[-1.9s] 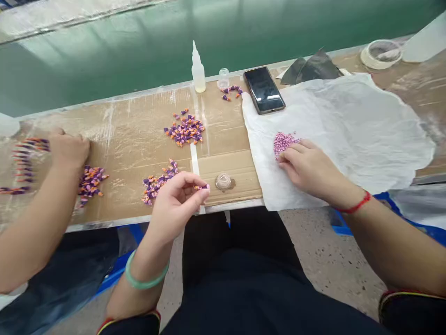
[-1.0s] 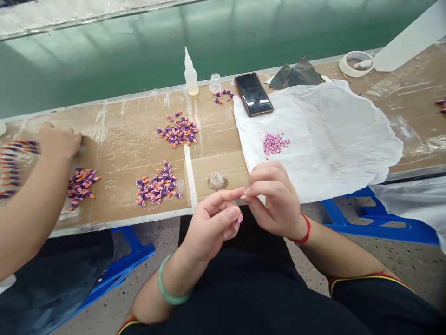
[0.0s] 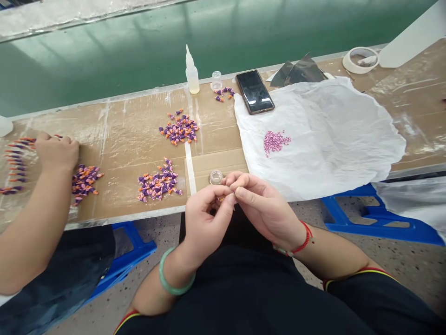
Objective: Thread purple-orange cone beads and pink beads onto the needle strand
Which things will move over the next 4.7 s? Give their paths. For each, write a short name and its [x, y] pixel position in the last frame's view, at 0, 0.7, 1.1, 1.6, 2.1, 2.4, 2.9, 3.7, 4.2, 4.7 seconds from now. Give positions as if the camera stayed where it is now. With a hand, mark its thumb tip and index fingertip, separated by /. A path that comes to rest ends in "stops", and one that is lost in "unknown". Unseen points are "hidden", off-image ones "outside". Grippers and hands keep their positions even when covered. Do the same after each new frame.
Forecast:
purple-orange cone bead: hidden hidden [217, 213] [212, 199] [202, 193] [207, 198] [210, 201] [210, 201] [208, 199] hidden
tiny pink bead: hidden [234, 198] [230, 190] [223, 187] [215, 183] [214, 194] [217, 200] [215, 201] hidden hidden
left hand: [234, 194]/[236, 201] [240, 202]/[231, 211] [222, 199]/[217, 201] [221, 201]/[215, 202] [208, 198]/[199, 193] [212, 205]/[204, 200] [215, 209]/[206, 205] [213, 207]/[207, 205] [215, 206]/[206, 197] [168, 185]/[168, 185]
right hand: [234, 192]/[235, 196] [239, 200]/[243, 206] [235, 188]/[240, 193] [221, 174]/[228, 177] [214, 183]/[220, 186] [214, 196]/[222, 199] [217, 197]/[223, 206] [218, 199]/[224, 212] [226, 188]/[221, 196] [260, 166]/[255, 173]

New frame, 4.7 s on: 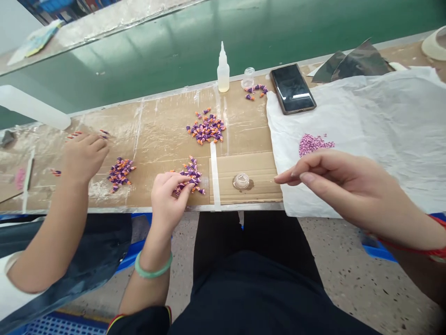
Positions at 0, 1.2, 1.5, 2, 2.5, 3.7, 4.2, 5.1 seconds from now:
purple-orange cone bead: hidden [186, 148] [211, 184] [246, 225] [250, 221] [276, 219] hidden hidden
left hand: [192, 184]/[192, 183] [193, 148]/[185, 152] [216, 186]/[215, 190] [247, 223]/[243, 226] [252, 208]/[248, 221] [276, 203]/[276, 216] [264, 204]/[265, 215] [260, 206]/[261, 217]
right hand: [299, 174]/[292, 182] [342, 159]/[332, 163] [313, 163]/[308, 167] [307, 163]/[305, 168] [303, 165]/[306, 170] [284, 204]/[283, 209] [270, 205]/[270, 209] [271, 204]/[274, 213]

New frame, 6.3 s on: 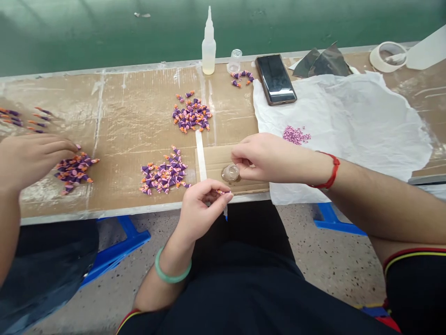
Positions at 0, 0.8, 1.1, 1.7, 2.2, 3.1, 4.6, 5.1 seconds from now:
purple-orange cone bead: [224, 193] [229, 191] [236, 194] [239, 196] [240, 196] hidden hidden hidden
purple-orange cone bead: hidden hidden hidden hidden hidden hidden [211, 169] [232, 199]
tiny pink bead: hidden [241, 187] [243, 194] [245, 196] [245, 197] hidden hidden hidden
left hand: [232, 194]/[230, 196] [234, 197]/[225, 193] [241, 202]/[232, 196] [245, 203]/[235, 196] [245, 203]/[238, 198] [177, 169]/[174, 169] [217, 170]/[205, 170] [233, 195]/[227, 202]
right hand: [241, 167]/[248, 167] [240, 186]/[249, 192] [245, 191]/[254, 200] [247, 195]/[256, 204] [250, 193]/[263, 206] [288, 162]/[282, 169] [308, 151]/[301, 154] [288, 151]/[285, 155]

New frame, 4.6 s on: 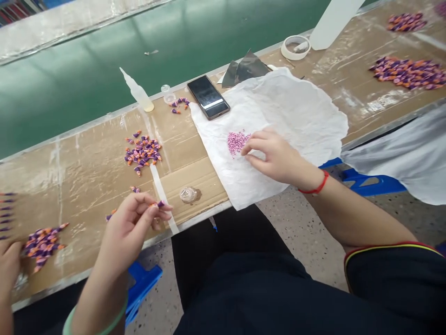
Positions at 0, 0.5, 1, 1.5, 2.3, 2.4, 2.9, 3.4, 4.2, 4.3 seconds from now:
purple-orange cone bead: [160, 205] [183, 228] [207, 233] [223, 213] [216, 218] [215, 219] [214, 218] [211, 221] [179, 221] [177, 218]
left hand: [162, 205]/[156, 207] [179, 225]/[181, 231] [207, 222]/[205, 237] [225, 203]/[226, 207] [221, 205]/[218, 215] [220, 206]/[216, 216] [209, 211]/[212, 223] [207, 214]/[210, 221] [183, 221]/[180, 223] [181, 222]/[177, 226]
right hand: [248, 154]/[244, 158] [237, 157]/[236, 162] [236, 160]/[237, 165] [225, 197]/[227, 207] [221, 204]/[227, 217] [220, 205]/[226, 216] [224, 206]/[225, 214] [221, 211]/[223, 220] [198, 187]/[203, 189] [196, 187]/[201, 189]

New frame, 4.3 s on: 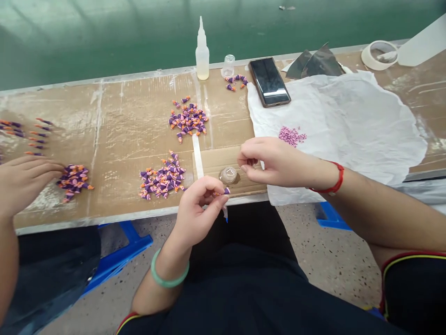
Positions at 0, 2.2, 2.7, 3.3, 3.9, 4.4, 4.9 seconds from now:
purple-orange cone bead: [226, 191] [180, 200] [224, 220] [241, 224] [250, 232] [240, 220] [237, 222]
tiny pink bead: hidden hidden [235, 213] [245, 220] [253, 229] [246, 221] [244, 221]
left hand: [232, 195]/[223, 199] [190, 202]/[187, 202] [224, 227]/[218, 220] [240, 234]/[236, 227] [246, 236]/[250, 238] [238, 222]/[235, 222] [238, 230]/[227, 227]
right hand: [246, 167]/[252, 170] [210, 172]/[227, 184] [243, 202]/[254, 221] [254, 213]/[256, 233] [258, 221]/[268, 240] [249, 222]/[269, 230] [251, 215]/[261, 234]

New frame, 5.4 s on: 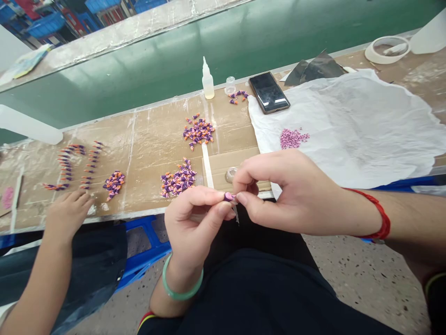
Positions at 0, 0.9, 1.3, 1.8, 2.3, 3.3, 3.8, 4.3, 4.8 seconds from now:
purple-orange cone bead: [229, 196] [226, 195] [164, 178] hidden hidden hidden hidden hidden hidden
purple-orange cone bead: hidden hidden hidden hidden [215, 179] [251, 198] [277, 185] [278, 193] [277, 198]
left hand: [229, 205]/[225, 200] [229, 202]/[224, 199] [163, 181]/[164, 183] [190, 148]/[189, 151] [215, 178]/[213, 179] [249, 193]/[252, 200] [275, 179]/[279, 187] [280, 185]/[277, 197] [283, 189]/[278, 201]
right hand: [239, 193]/[247, 208] [238, 193]/[241, 205] [269, 167]/[264, 176] [284, 157]/[277, 168] [307, 147]/[304, 151] [286, 154]/[289, 159] [289, 171]/[291, 180] [289, 182]/[285, 194] [286, 183]/[288, 196]

